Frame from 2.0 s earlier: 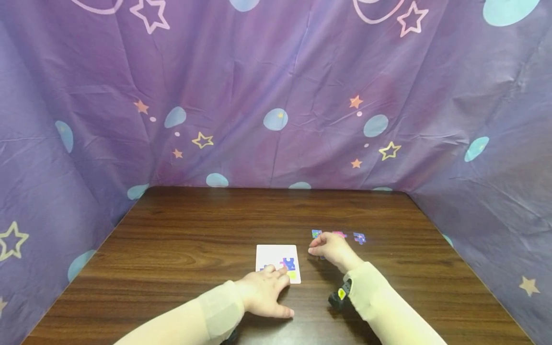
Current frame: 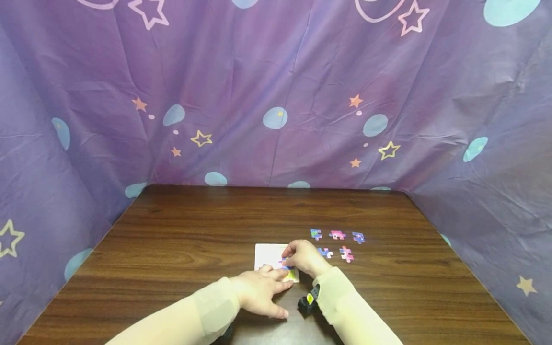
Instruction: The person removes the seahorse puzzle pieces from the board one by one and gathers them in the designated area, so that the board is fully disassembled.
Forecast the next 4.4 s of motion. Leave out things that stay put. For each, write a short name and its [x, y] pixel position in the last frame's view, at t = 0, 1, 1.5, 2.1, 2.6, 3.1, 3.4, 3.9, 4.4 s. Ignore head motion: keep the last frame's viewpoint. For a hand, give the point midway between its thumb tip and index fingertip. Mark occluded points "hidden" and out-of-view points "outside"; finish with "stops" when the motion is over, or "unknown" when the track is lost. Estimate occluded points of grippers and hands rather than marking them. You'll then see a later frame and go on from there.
right hand: [290, 259] [290, 258] [293, 258] [292, 258] [292, 257] [293, 256] [294, 257] [298, 258] [301, 247]

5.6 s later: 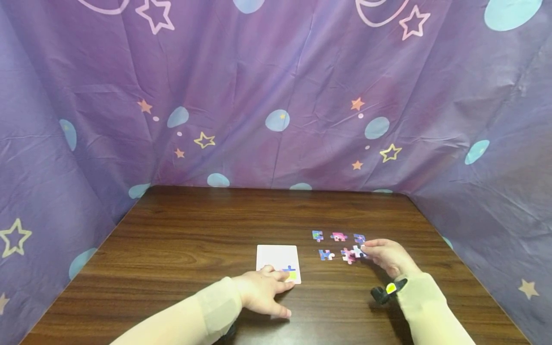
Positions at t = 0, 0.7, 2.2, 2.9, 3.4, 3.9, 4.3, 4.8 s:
right hand: [366, 246] [375, 252] [299, 270] [296, 267] [275, 267] stops

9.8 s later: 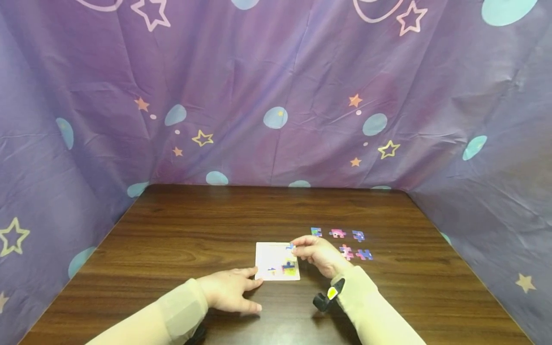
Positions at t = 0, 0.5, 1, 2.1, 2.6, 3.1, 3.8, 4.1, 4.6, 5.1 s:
blue and pale yellow corner puzzle piece: [291, 252] [317, 257] [328, 267] stops
right hand: [299, 247] [324, 251] [335, 260] [311, 251] [285, 258] [281, 268] stops

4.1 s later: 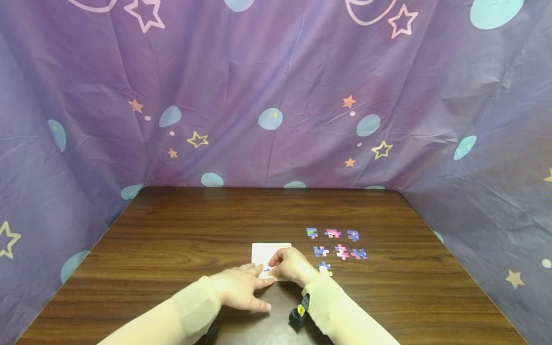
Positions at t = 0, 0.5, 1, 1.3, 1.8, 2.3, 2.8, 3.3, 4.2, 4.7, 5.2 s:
white, pink and blue edge puzzle piece: [270, 273] [269, 273] [269, 272] [270, 272] [270, 272] [270, 271] [270, 271] [271, 270] [271, 268] [272, 264] [276, 258]
right hand: [278, 269] [277, 269] [278, 269] [279, 268] [278, 268] [279, 266] [279, 267] [279, 266] [281, 263] [281, 258] [285, 253]

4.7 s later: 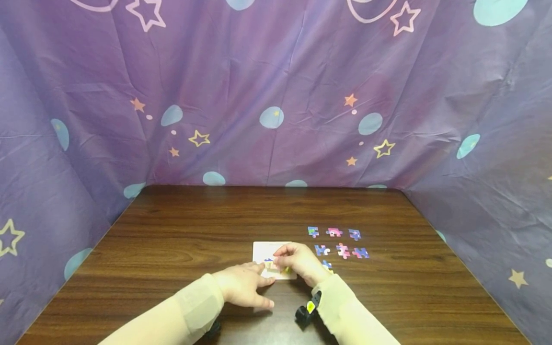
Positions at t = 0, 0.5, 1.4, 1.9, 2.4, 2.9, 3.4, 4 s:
white, pink and blue edge puzzle piece: [273, 263] [277, 256] [314, 252] [339, 259] [346, 266] stops
right hand: [282, 257] [286, 252] [324, 247] [348, 253] [355, 260] [356, 262] [340, 251] [296, 256]

